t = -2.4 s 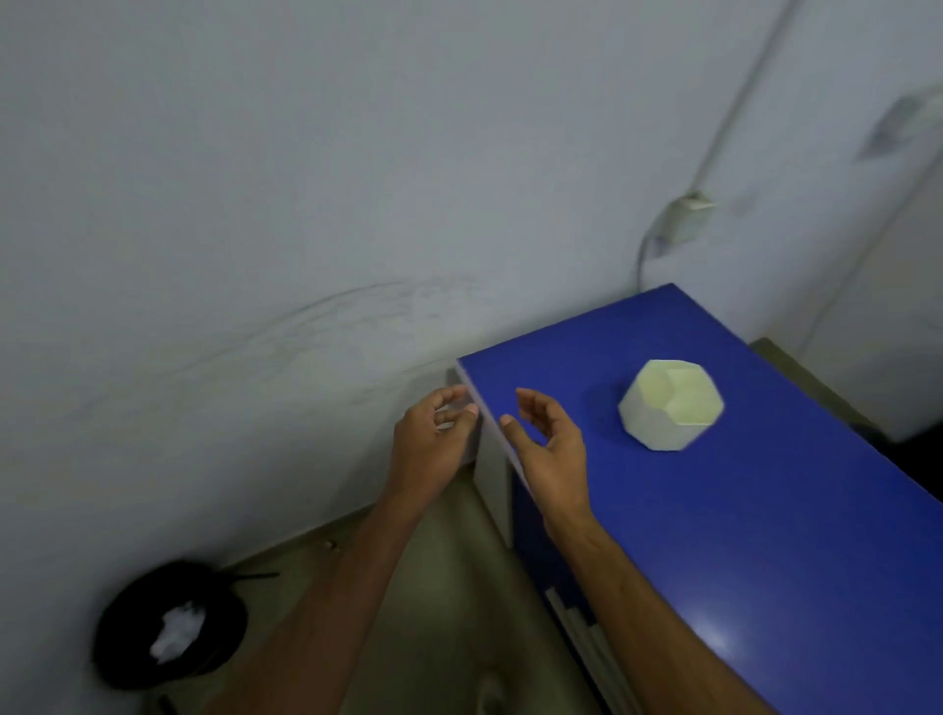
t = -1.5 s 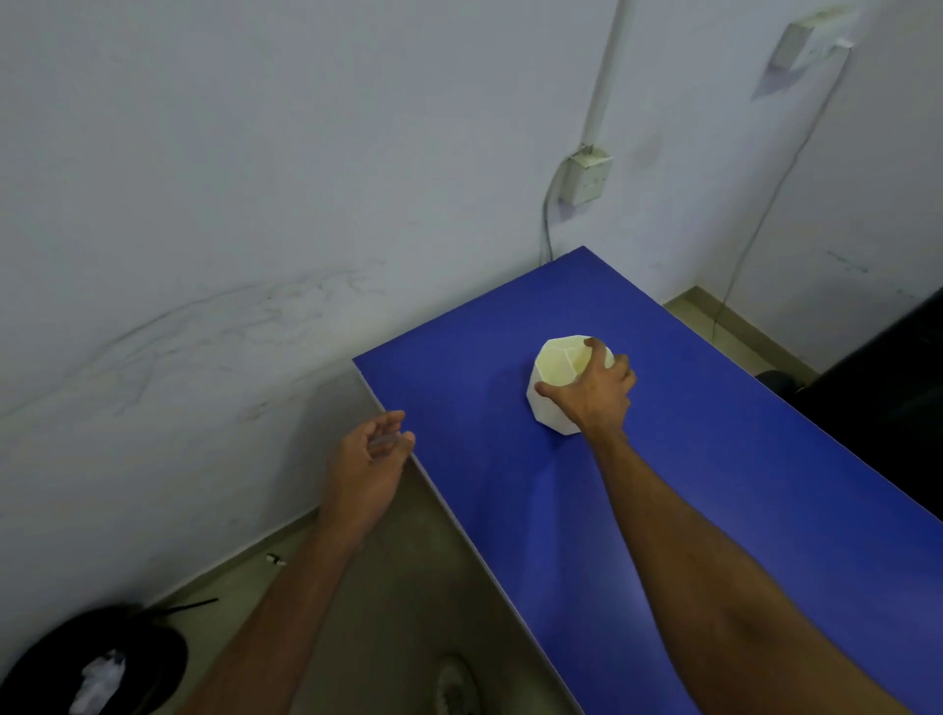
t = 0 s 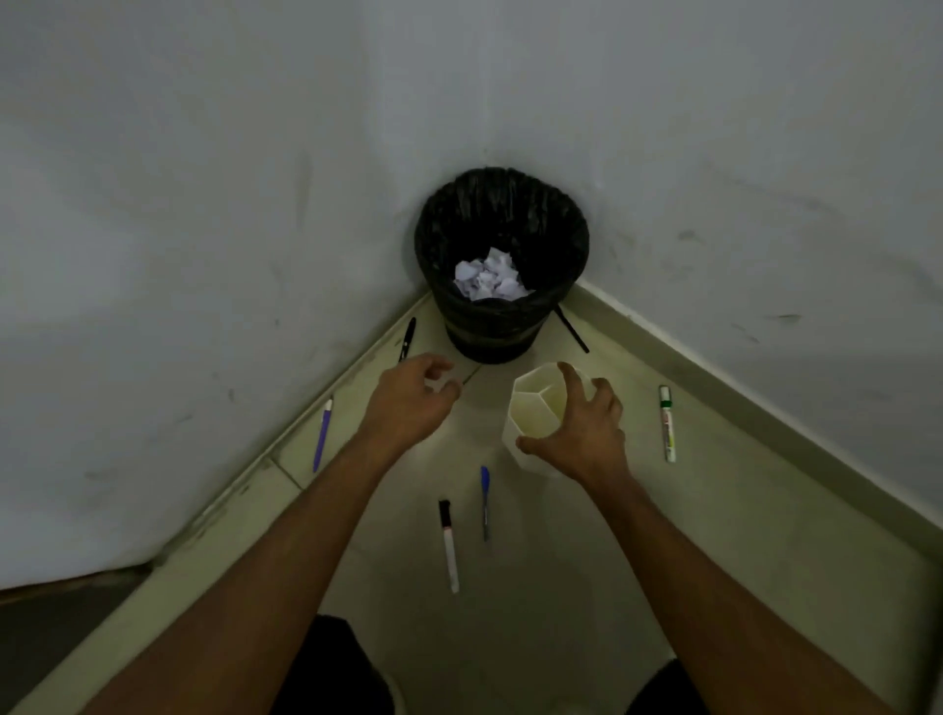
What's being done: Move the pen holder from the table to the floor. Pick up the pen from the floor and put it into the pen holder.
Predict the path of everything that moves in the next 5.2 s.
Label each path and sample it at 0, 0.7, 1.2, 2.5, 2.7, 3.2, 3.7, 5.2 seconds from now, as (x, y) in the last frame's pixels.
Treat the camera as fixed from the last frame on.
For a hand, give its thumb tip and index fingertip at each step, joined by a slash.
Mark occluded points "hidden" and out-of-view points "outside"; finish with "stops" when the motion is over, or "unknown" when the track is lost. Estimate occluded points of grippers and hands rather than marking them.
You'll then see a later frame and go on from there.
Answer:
white multi-compartment pen holder: (544, 416) (525, 406) (527, 417) stops
blue-capped ballpoint pen: (485, 501) (485, 501) (482, 518) (529, 390) (526, 407) (524, 427) hidden (496, 408)
white marker with black cap: (448, 545) (448, 545) (448, 545) (493, 400) (502, 393) (496, 403) (498, 393) (498, 393)
purple pen with white tip: (323, 433) (323, 433) (323, 433) (323, 433) (323, 433) (323, 433) hidden (326, 412)
left hand: (459, 382)/(453, 365) (468, 407)/(454, 390) (450, 470)/(436, 454) (497, 366)/(499, 343) (505, 377)/(504, 362) (500, 412)/(500, 400) (414, 369)/(411, 357) (347, 405)/(316, 433)
right hand: (518, 443)/(566, 364) (488, 433)/(532, 375) (475, 491)/(484, 486) (532, 388)/(533, 368) (527, 410)/(529, 396) (523, 441)/(517, 423) (466, 405)/(466, 397) (411, 383)/(412, 371)

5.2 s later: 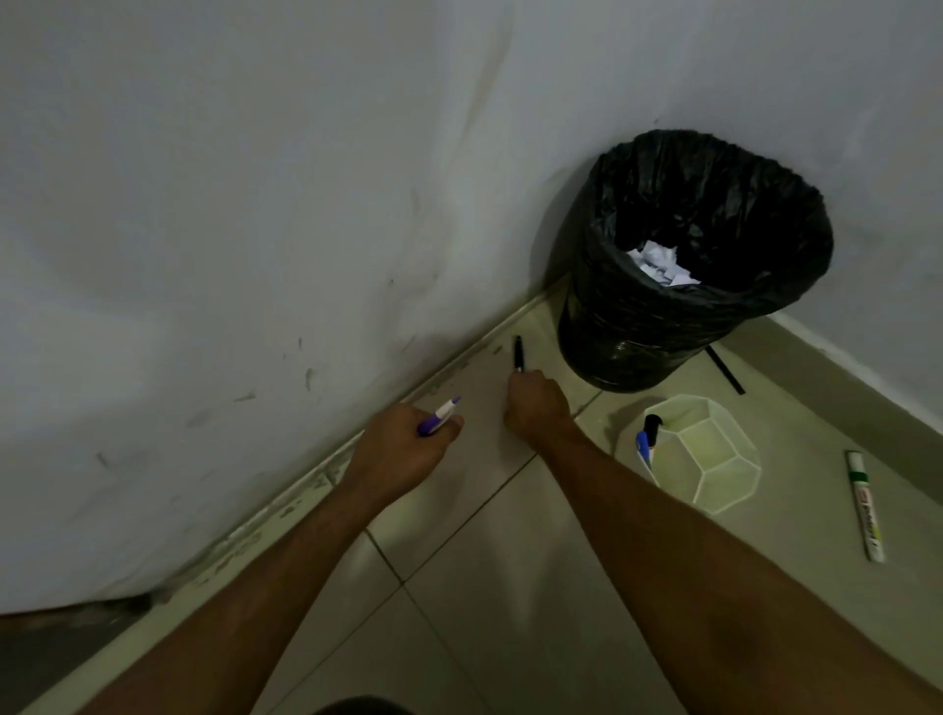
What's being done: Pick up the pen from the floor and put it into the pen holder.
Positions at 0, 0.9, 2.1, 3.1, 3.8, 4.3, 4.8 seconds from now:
purple pen with white tip: (435, 420) (629, 313) (742, 432) hidden (722, 449) stops
black pen with silver clip: (519, 364) (691, 368) (752, 461) hidden (719, 476) stops
white marker with green cap: (865, 506) (865, 506) (865, 506) (873, 497) (897, 511) (911, 510) (832, 432)
slim all-black pen: (725, 370) (725, 370) (725, 370) (725, 370) (721, 344) (751, 332) (773, 340)
left hand: (459, 417)/(420, 448) (657, 311)/(657, 339) (763, 439)/(761, 436) (863, 427)/(861, 423) (752, 392)/(737, 368) (765, 366)/(743, 348) (799, 352)/(784, 366)
right hand: (516, 403)/(517, 388) (717, 367)/(705, 393) (777, 463)/(769, 463) (891, 517)/(896, 499) (879, 524)/(876, 506) (895, 497)/(887, 500) (837, 395)/(847, 378)

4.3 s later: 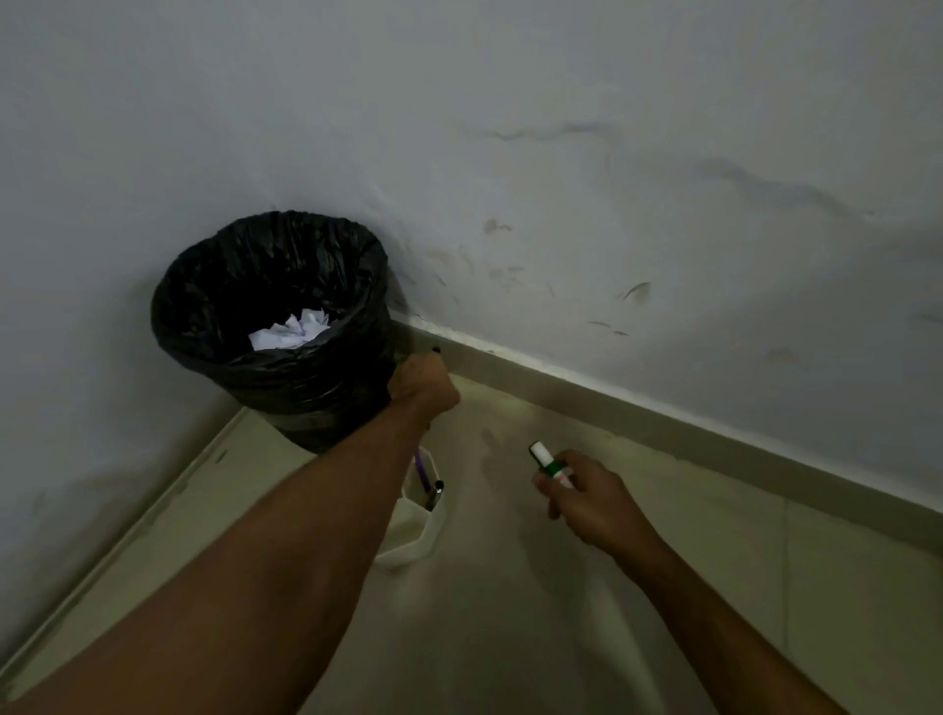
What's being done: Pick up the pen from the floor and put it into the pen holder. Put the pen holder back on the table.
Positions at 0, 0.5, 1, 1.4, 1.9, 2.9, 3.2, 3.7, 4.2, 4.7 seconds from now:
white multi-compartment pen holder: (410, 513) (410, 513) (410, 513) (410, 513) (410, 513) (380, 510) (377, 510) (419, 422) hidden hidden
white marker with green cap: (557, 472) (410, 441) (398, 484) (404, 503) (343, 561) stops
slim all-black pen: (435, 355) (369, 371) (374, 490) (395, 522) (335, 533) stops
left hand: (445, 383)/(431, 372) (363, 379)/(369, 394) (368, 477)/(371, 468) (379, 521)/(379, 507) (368, 555)/(360, 530) (316, 559)/(321, 524) (309, 559)/(315, 522) (216, 470)/(237, 454) unknown
right hand: (538, 466)/(541, 470) (401, 406)/(413, 387) (397, 479)/(401, 452) (404, 517)/(401, 499) (417, 491)/(431, 494) (354, 580)/(390, 435) (346, 579)/(383, 454) (297, 523)/(417, 342) unknown

